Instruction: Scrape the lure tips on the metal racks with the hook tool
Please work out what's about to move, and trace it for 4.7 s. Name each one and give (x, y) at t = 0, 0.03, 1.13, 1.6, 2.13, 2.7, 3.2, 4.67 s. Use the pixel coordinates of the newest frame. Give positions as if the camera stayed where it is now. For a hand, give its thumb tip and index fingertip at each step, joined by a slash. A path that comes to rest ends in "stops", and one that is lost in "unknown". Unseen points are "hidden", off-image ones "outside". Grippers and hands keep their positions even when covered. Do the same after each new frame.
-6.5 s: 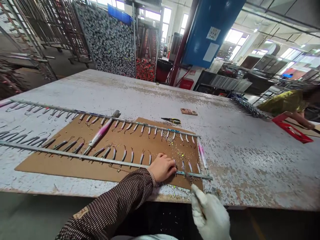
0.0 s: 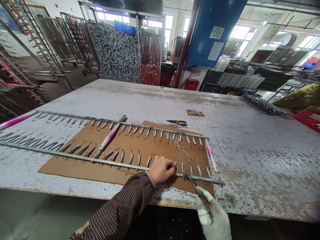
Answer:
metal hook tool: (198, 193) (198, 193) (198, 191) (196, 193) (195, 194) (193, 196) (209, 196) (204, 197)

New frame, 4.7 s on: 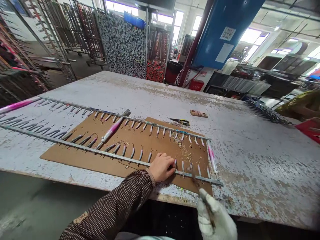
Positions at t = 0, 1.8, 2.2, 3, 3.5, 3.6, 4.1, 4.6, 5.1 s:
metal hook tool: (203, 197) hidden (199, 192) (192, 189) (202, 192) (202, 190) (198, 195) (188, 189) (202, 186)

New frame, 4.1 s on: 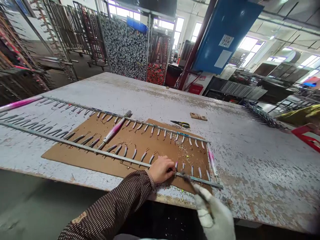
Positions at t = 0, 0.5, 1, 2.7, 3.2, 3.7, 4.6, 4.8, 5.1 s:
metal hook tool: (199, 195) (189, 189) (203, 186) hidden (201, 192) (201, 191) (202, 191) (206, 191) (206, 190)
left hand: (172, 172)/(173, 174) (172, 172)/(172, 173) (173, 172)/(173, 172) (169, 160)/(170, 161) (172, 160)/(172, 163) (174, 163)/(172, 167) (172, 162)/(174, 165) (171, 161)/(172, 157) (164, 157)/(165, 157)

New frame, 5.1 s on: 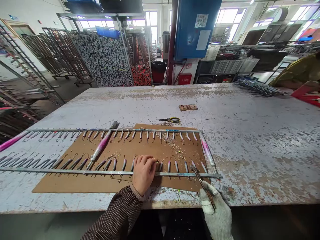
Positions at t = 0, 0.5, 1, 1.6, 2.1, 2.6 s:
metal hook tool: (203, 186) (205, 182) (200, 173) (199, 170) (198, 169) (196, 168)
left hand: (154, 162)/(156, 161) (165, 176)/(168, 175) (183, 188)/(188, 180) (184, 189)/(190, 180) (186, 189)/(189, 179) (191, 189)/(191, 181)
right hand: (203, 191)/(203, 183) (205, 188)/(204, 182) (198, 172)/(195, 167) stops

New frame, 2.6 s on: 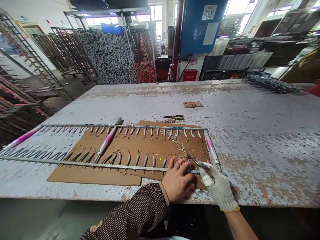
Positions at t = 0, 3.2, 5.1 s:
metal rack with hooked prongs and pink crossbars: (106, 142) (107, 142) (129, 145)
metal hook tool: (200, 165) (228, 165) (243, 160)
left hand: (195, 186)/(194, 178) (140, 149)/(135, 145) (129, 150)/(125, 153)
right hand: (202, 169)/(199, 164) (228, 173)/(228, 165) (247, 166)/(244, 157)

